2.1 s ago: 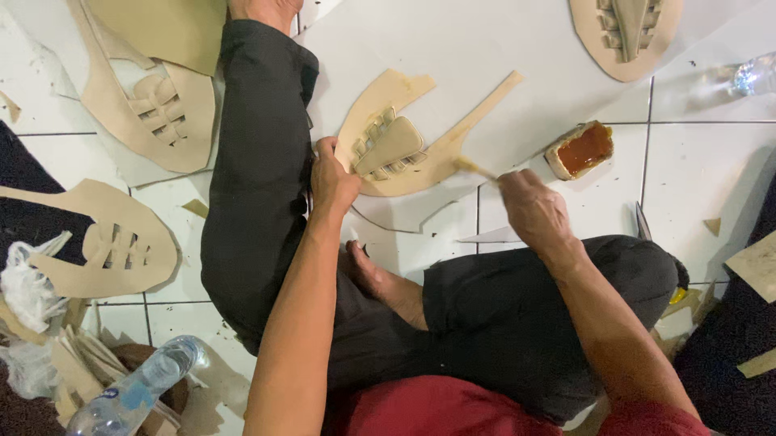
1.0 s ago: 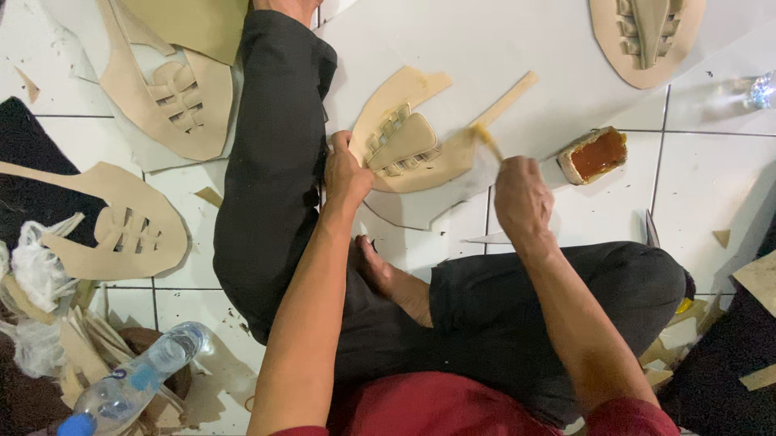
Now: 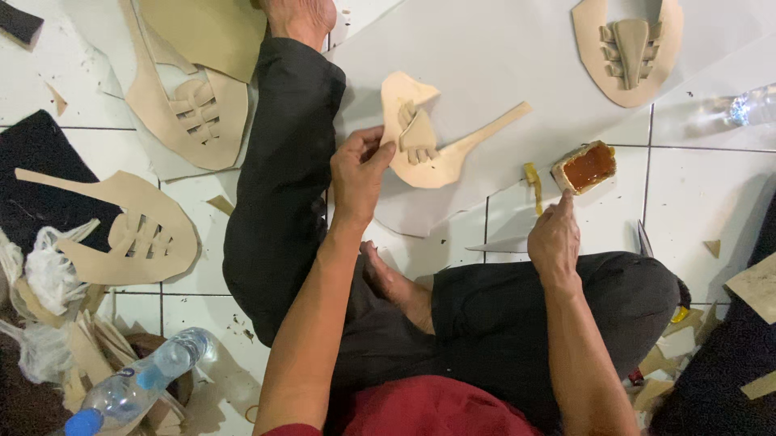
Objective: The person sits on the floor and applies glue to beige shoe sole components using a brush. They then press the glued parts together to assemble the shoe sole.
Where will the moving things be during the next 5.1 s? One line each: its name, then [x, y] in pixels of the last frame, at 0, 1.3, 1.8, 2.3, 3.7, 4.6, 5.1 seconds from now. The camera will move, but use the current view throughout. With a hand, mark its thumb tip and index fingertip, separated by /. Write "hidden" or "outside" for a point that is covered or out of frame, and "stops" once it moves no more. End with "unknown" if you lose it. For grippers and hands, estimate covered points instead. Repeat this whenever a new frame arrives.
beige woven shoe upper: [420, 140] [456, 162] [413, 82] [404, 137] [402, 181] [402, 182] [400, 172]
yellow glue brush: [537, 197] hidden hidden [541, 212] stops
left hand: [392, 143]/[385, 129] [408, 176]/[372, 152] [381, 106]/[360, 85] [366, 147]/[360, 144] [363, 196]/[358, 197] [362, 196]/[351, 192] [438, 194]/[432, 157]
right hand: [551, 210]/[568, 191] [509, 176]/[523, 166] [454, 116]/[461, 110] [438, 159]/[443, 157] [443, 205]/[448, 204] stops

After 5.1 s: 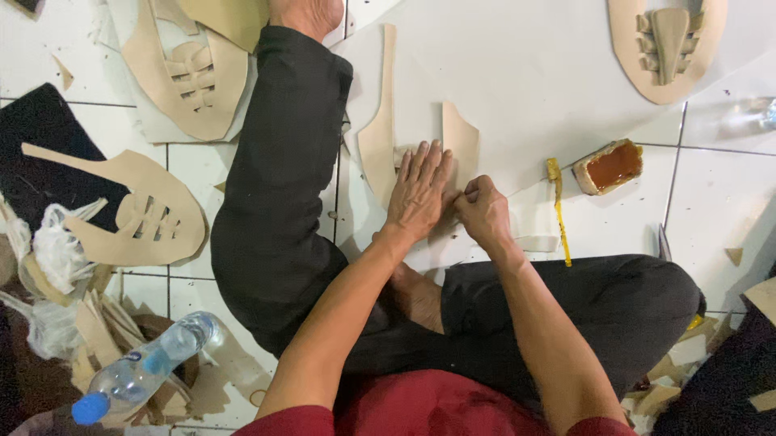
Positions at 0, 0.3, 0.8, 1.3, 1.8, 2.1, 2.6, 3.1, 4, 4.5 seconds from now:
left hand: [454, 188]/[450, 150] [456, 191]/[448, 152] [425, 159]/[394, 131] [425, 116]/[398, 89] [426, 71]/[406, 37] [417, 66]/[392, 21] [481, 143]/[470, 99] [428, 134]/[395, 101] [457, 173]/[437, 125] [457, 176]/[436, 123]
right hand: [460, 197]/[469, 196] [471, 180]/[475, 169] [454, 185]/[457, 167] [453, 183]/[453, 168] [454, 182]/[454, 169] [462, 182]/[466, 172] [464, 186]/[466, 180] [463, 183]/[465, 176] [657, 89]/[692, 89] [653, 93]/[669, 95]

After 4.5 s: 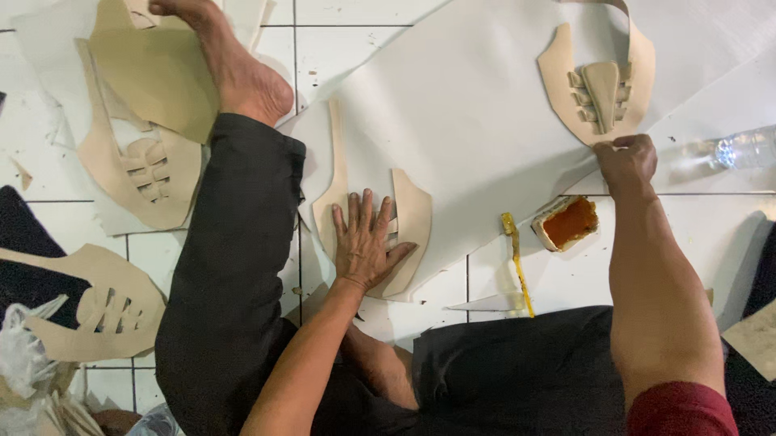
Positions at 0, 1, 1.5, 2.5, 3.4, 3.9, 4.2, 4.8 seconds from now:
beige woven shoe upper: [370, 233] [357, 247] [339, 260] [336, 265] stops
beige woven shoe upper: [601, 94] [569, 148] outside [416, 308] [386, 220] [390, 224] [462, 225] [460, 238]
yellow glue brush: [518, 264] [518, 264] [518, 264] [518, 264] [635, 225] [584, 202] [647, 200] [658, 238]
small tub of amber glue: [566, 223] [566, 223] [566, 223] [566, 223] [566, 223] [563, 222] [615, 221] [616, 221]
left hand: [414, 245]/[387, 198] [393, 257]/[360, 207] [395, 248]/[386, 216] [375, 282]/[385, 257] [341, 227]/[331, 199] [380, 229]/[343, 210] [445, 213]/[437, 174] [423, 236]/[407, 215]
right hand: [599, 145]/[616, 145] [608, 148]/[631, 147] outside [518, 297]/[527, 284] [578, 255]/[622, 245] [547, 253]/[611, 205] [593, 243]/[665, 212] [647, 263]/[658, 262]

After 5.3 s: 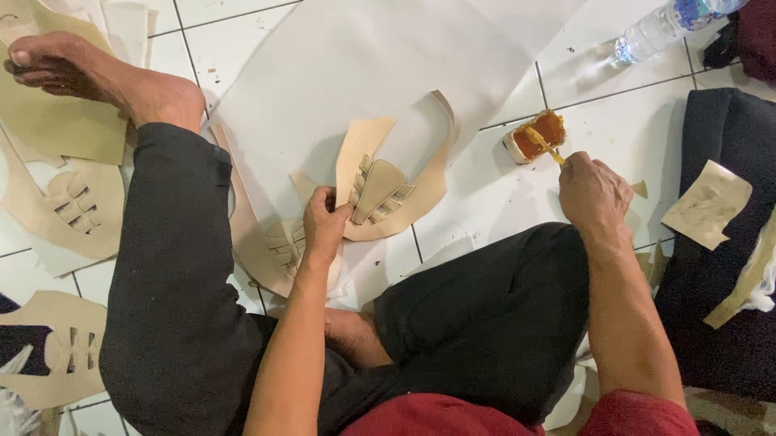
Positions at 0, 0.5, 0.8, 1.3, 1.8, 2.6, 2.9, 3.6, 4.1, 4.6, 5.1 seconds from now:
yellow glue brush: [553, 153] [551, 162] [556, 177] [512, 214] [394, 164] [371, 164] [374, 154] [354, 151] stops
left hand: [352, 206]/[345, 196] [348, 198]/[342, 194] [344, 193]/[342, 196] [341, 193]/[338, 193] [344, 205]/[334, 183] [345, 204]/[337, 188] stops
right hand: [569, 166]/[571, 169] [574, 169]/[575, 182] [585, 188]/[587, 196] [552, 225]/[543, 234] [431, 178]/[431, 173] [411, 169]/[412, 169] [416, 163]/[416, 161] [395, 159]/[398, 162] [387, 161]/[394, 168] [398, 168]/[402, 168] [393, 165]/[397, 166]

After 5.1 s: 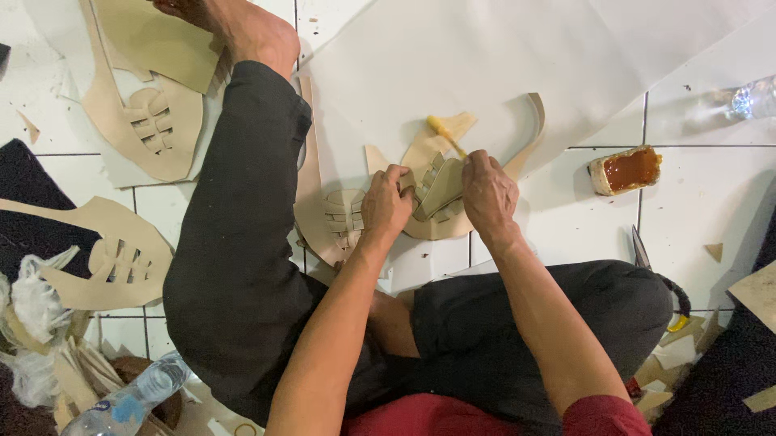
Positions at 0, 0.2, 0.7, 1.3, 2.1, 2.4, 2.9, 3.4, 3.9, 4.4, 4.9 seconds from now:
beige woven shoe upper: [444, 185] [445, 186] [445, 187] [444, 187] [448, 186] [443, 185] [455, 178] [455, 167] stops
yellow glue brush: [456, 147] [481, 134] [487, 149] [487, 142] [444, 195] [449, 178] [521, 182] [646, 201] [641, 229] [450, 175] [464, 158]
left hand: [409, 188]/[404, 173] [411, 189]/[405, 174] [409, 189]/[404, 174] [409, 189]/[404, 174] [404, 190]/[409, 172] [405, 194]/[404, 169] [412, 177]/[416, 155] [408, 183]/[405, 150] [402, 170]/[405, 159] stops
right hand: [469, 163]/[472, 164] [495, 157]/[494, 159] [504, 165]/[504, 168] [503, 167]/[504, 174] [461, 204]/[466, 217] [469, 192]/[474, 201] [545, 206]/[541, 206] [665, 214]/[667, 226] [665, 249]/[669, 263] [467, 187]/[472, 190] [478, 168]/[486, 175]

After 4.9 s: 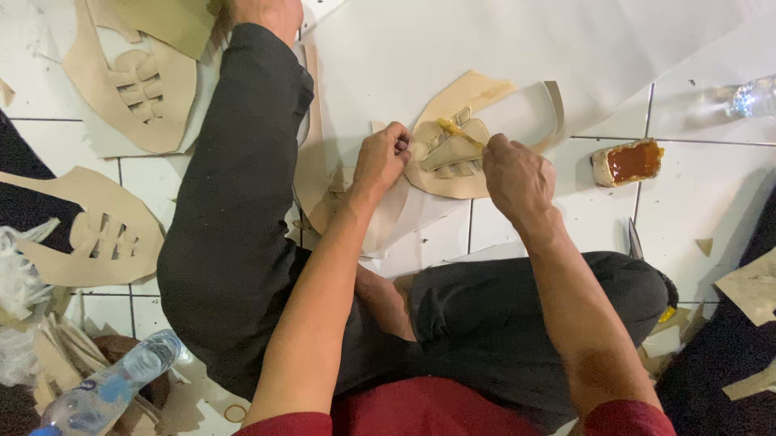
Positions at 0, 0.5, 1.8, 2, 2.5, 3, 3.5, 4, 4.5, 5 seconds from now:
beige woven shoe upper: [458, 144] [459, 146] [464, 146] [465, 144] [444, 122] stops
yellow glue brush: [473, 140] [457, 192] [642, 191] [663, 197] [669, 190] [540, 189] [468, 173] [443, 127] [455, 186] [512, 161]
left hand: [407, 154]/[409, 143] [407, 153]/[408, 141] [418, 155]/[415, 141] [418, 150]/[417, 141] [404, 149]/[398, 144] [407, 163]/[398, 145] [406, 165]/[400, 146] [405, 166]/[395, 134] stops
right hand: [487, 151]/[493, 159] [474, 206]/[485, 212] [655, 214]/[656, 224] [681, 217]/[681, 226] [688, 208]/[690, 224] [562, 215]/[559, 210] [485, 189]/[486, 192] [454, 140]/[459, 150] [467, 201]/[478, 211] [526, 176]/[529, 188]

